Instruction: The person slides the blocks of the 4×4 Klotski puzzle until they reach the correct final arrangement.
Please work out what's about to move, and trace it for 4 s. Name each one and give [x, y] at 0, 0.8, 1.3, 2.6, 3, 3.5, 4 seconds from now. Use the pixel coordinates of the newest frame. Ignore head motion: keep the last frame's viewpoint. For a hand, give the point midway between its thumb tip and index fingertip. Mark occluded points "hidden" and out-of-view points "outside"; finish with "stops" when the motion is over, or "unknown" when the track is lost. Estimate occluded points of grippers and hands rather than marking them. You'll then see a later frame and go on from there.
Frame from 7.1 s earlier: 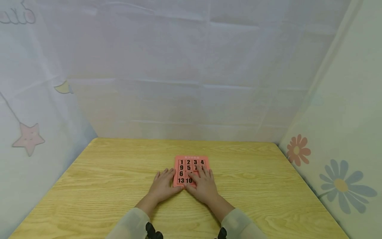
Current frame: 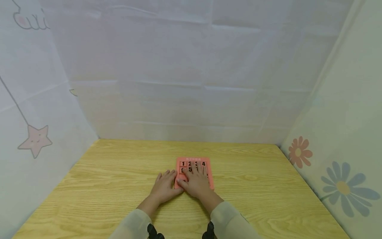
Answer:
right hand: [175, 174] [176, 177] [176, 178] [184, 174] stops

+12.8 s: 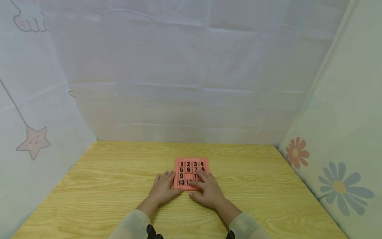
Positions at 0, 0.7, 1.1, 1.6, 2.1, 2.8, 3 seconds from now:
right hand: [184, 188] [185, 187] [184, 185] [185, 186] [185, 185] [187, 181] [188, 180]

